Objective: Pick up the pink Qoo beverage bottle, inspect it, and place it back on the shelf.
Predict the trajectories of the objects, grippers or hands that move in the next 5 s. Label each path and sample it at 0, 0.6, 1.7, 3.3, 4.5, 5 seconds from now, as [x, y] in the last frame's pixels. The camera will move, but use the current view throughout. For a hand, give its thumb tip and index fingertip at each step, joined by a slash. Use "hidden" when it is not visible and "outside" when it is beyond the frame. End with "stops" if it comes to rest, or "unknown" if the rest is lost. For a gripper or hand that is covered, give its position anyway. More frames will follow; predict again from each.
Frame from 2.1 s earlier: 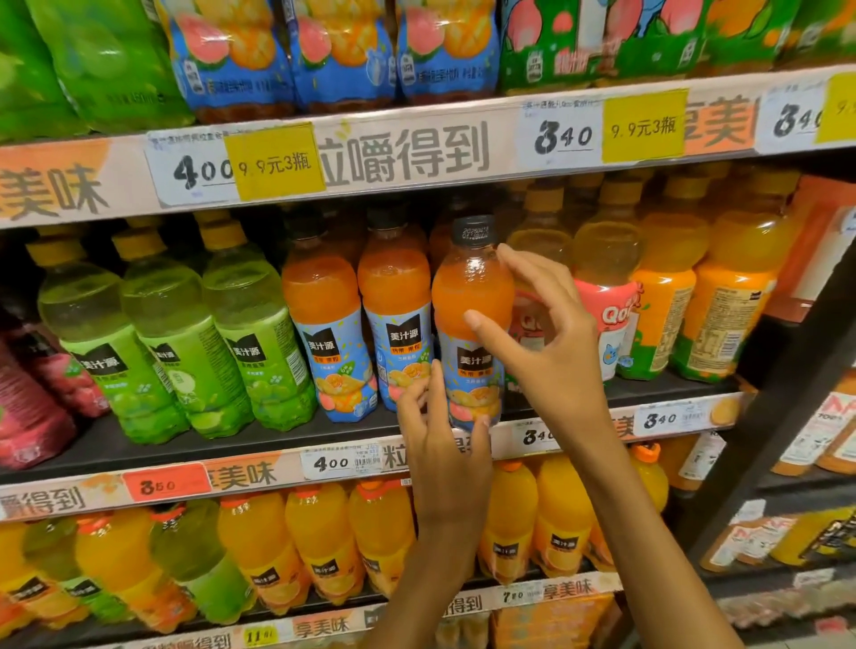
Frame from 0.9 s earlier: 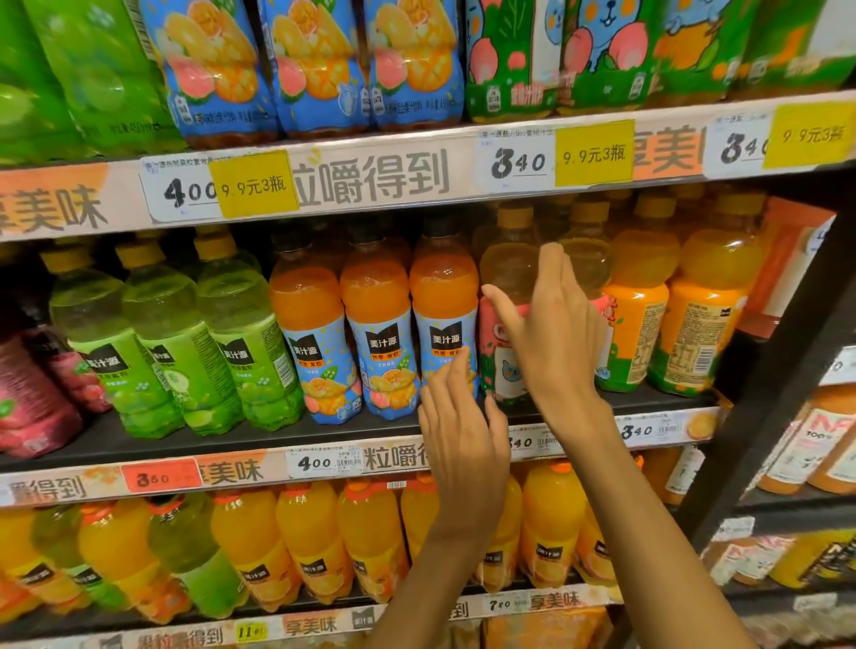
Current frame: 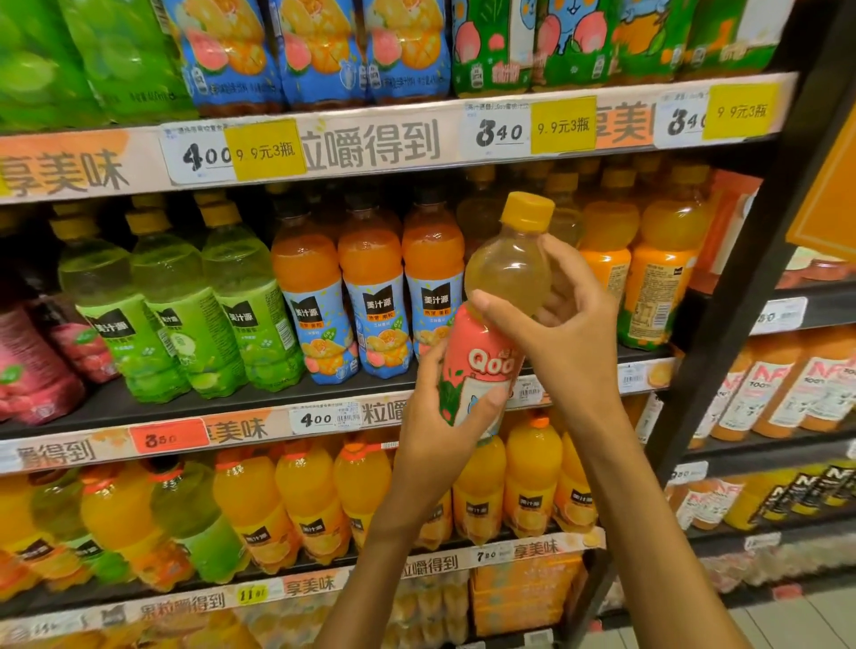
pink Qoo bottle with yellow cap: [498, 318] [412, 432] [457, 454] [505, 452] [493, 415] [488, 412]
left hand: [506, 385]/[467, 328] [380, 447]/[430, 446] [423, 439]/[484, 456] [517, 515]/[512, 480] [490, 473]/[491, 427] unknown
right hand: [476, 297]/[521, 234] [438, 306]/[404, 325] [506, 324]/[458, 334] [526, 329]/[497, 352] [511, 342]/[469, 316] unknown

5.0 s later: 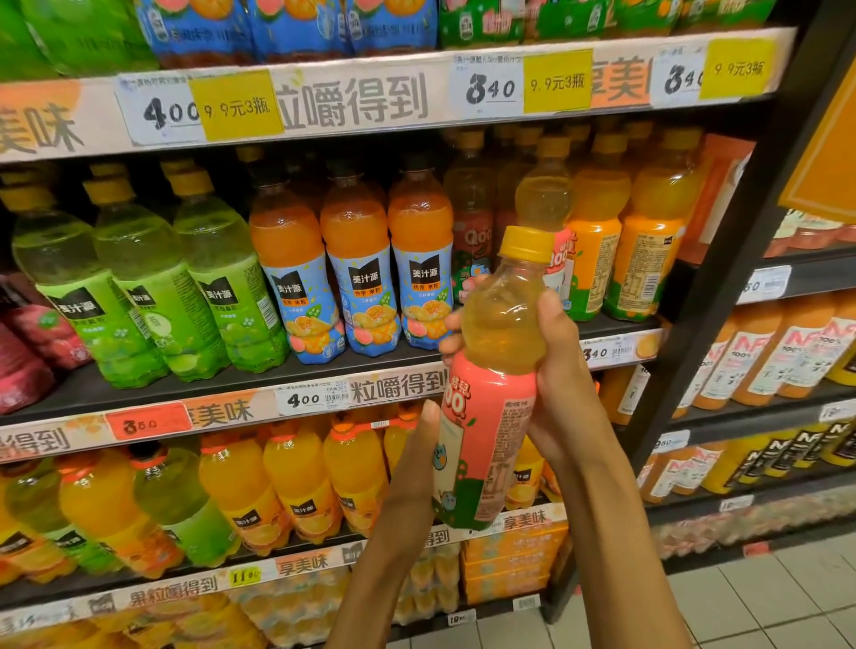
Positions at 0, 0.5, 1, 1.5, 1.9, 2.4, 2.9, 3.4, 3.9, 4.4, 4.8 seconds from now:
pink Qoo bottle with yellow cap: [483, 383] [478, 381] [491, 382] [490, 390] [487, 390] [506, 401] [506, 398] [502, 380] [510, 378] [509, 391] [488, 372]

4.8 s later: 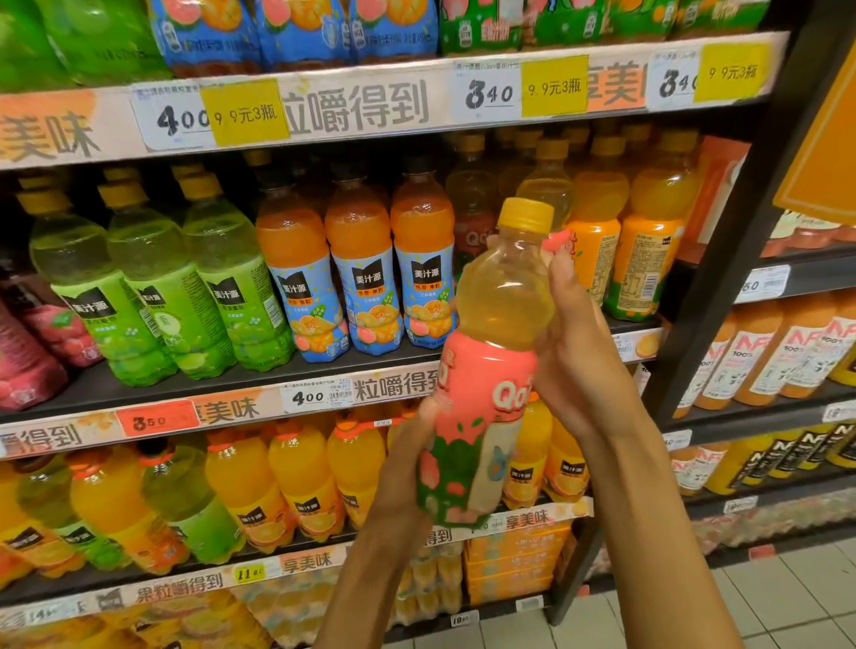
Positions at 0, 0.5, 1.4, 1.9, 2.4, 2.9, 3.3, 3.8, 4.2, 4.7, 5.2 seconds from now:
pink Qoo bottle with yellow cap: [487, 368] [500, 373] [499, 388] [498, 397] [494, 401] [500, 380] [499, 366] [504, 373] [523, 360] [521, 371] [512, 368]
left hand: [460, 415]/[493, 395] [456, 386]/[506, 402] [450, 378]/[539, 421] [494, 394]/[555, 409] [469, 380]/[550, 409] [532, 426]/[541, 402] [541, 455]/[501, 369] [512, 464]/[473, 362] [501, 413]/[488, 360] [469, 397]/[513, 386] [487, 390]/[525, 387]
right hand: [551, 244]/[480, 238] [510, 265]/[488, 263] [497, 263]/[467, 270] [494, 253]/[460, 299] [482, 288]/[464, 321] [486, 273]/[467, 268] [478, 337]/[471, 267] [500, 379]/[477, 293] [527, 292]/[513, 260] [547, 251]/[492, 251] [538, 243]/[486, 246]

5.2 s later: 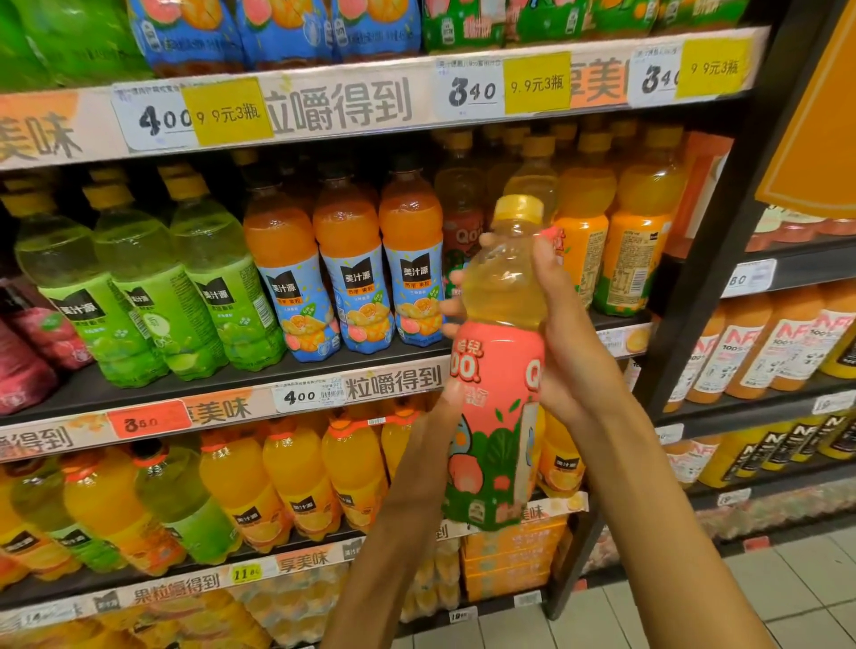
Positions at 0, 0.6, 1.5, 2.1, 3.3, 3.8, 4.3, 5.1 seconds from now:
pink Qoo bottle with yellow cap: [498, 364] [482, 374] [492, 398] [483, 382] [503, 339] [498, 363] [493, 387] [494, 387]
left hand: [473, 386]/[511, 383] [450, 370]/[527, 392] [467, 380]/[525, 393] [476, 386]/[533, 410] [452, 417]/[465, 357] unknown
right hand: [520, 240]/[471, 243] [484, 264]/[453, 263] [470, 300]/[453, 313] [468, 270]/[454, 280] unknown

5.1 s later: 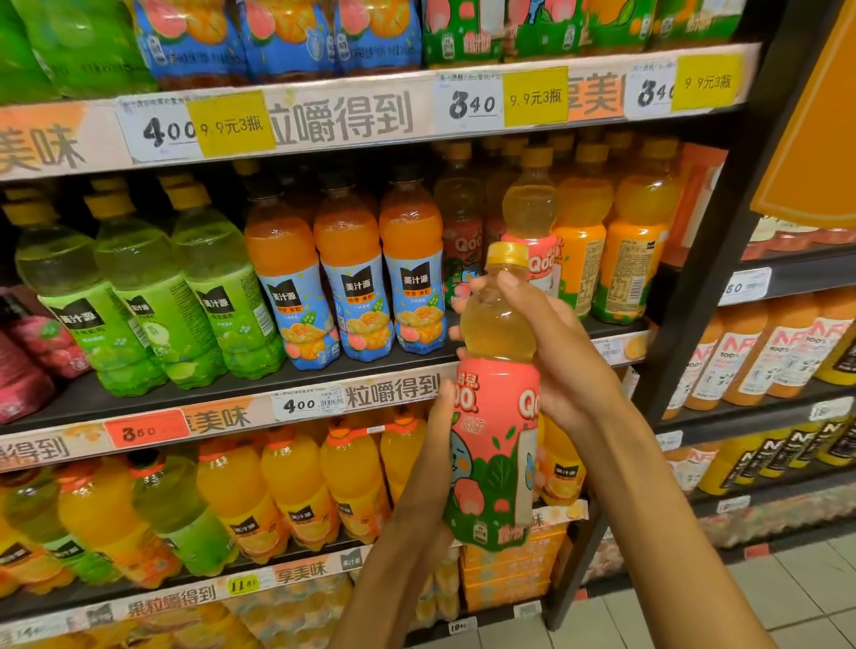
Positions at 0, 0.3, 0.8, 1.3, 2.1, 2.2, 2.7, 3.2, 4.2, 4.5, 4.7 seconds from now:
pink Qoo bottle with yellow cap: [495, 395] [499, 363] [506, 331] [498, 275] [481, 249] [476, 248] stops
pink Qoo bottle with yellow cap: [532, 227] [532, 227] [532, 227] [532, 227] [532, 227] [532, 227] [532, 227] [577, 224] [516, 360] [484, 363] [504, 370]
left hand: [463, 385]/[531, 417] [485, 391]/[510, 385] [492, 356]/[501, 352] [500, 350]/[461, 300] [494, 322]/[448, 288] [489, 319]/[444, 285] [484, 321]/[442, 287] [499, 339]/[481, 299] [510, 384]/[516, 376] [448, 364]/[503, 378] [466, 366]/[545, 410]
right hand: [494, 273]/[464, 284] [499, 243]/[481, 261] [481, 247]/[495, 231] [469, 231]/[496, 206] [472, 247]/[506, 194] [466, 245]/[500, 204] [511, 215]/[546, 194] [516, 245]/[564, 190] [508, 260]/[499, 258] [511, 240]/[482, 247] [520, 240]/[481, 250]

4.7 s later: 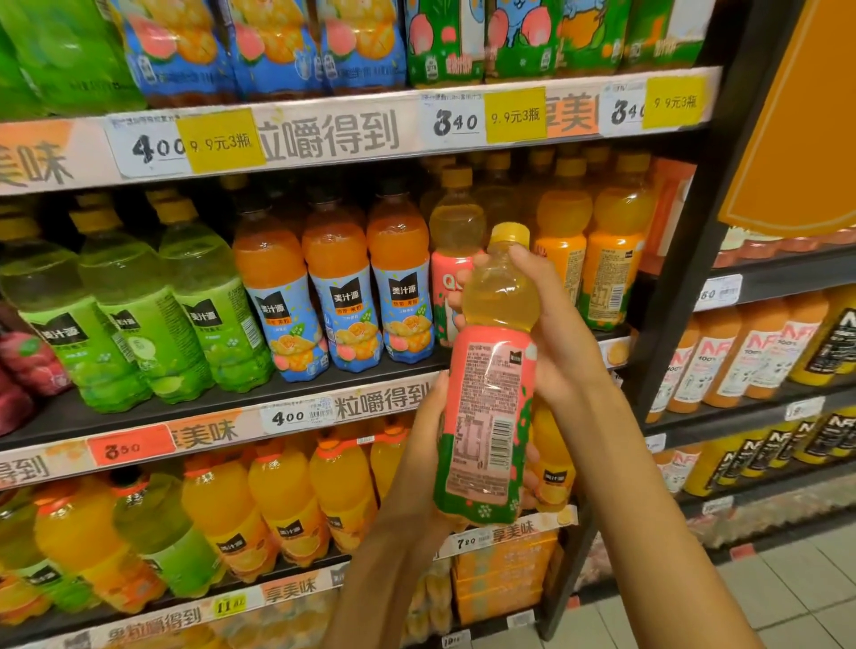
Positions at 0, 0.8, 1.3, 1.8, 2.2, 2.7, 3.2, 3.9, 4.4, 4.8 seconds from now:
pink Qoo bottle with yellow cap: [491, 375] [580, 390] [621, 344] [668, 307] [670, 316] [667, 307] [612, 322] [598, 342] [587, 356] [586, 337]
left hand: [455, 373]/[533, 414] [507, 374]/[530, 358] [571, 389]/[565, 389] [592, 410]/[549, 342] [570, 414]/[531, 344] [578, 422]/[544, 359] [523, 370]/[548, 381] [526, 373]/[557, 382] [553, 363]/[590, 382] [564, 397]/[575, 392]
right hand: [504, 250]/[467, 260] [517, 298]/[499, 319] [547, 236]/[530, 258] [562, 297]/[559, 260] [603, 316]/[561, 262] [609, 247]/[534, 233] [567, 242]/[526, 240] [545, 262]/[516, 273] [535, 285]/[509, 303] [539, 269]/[506, 282]

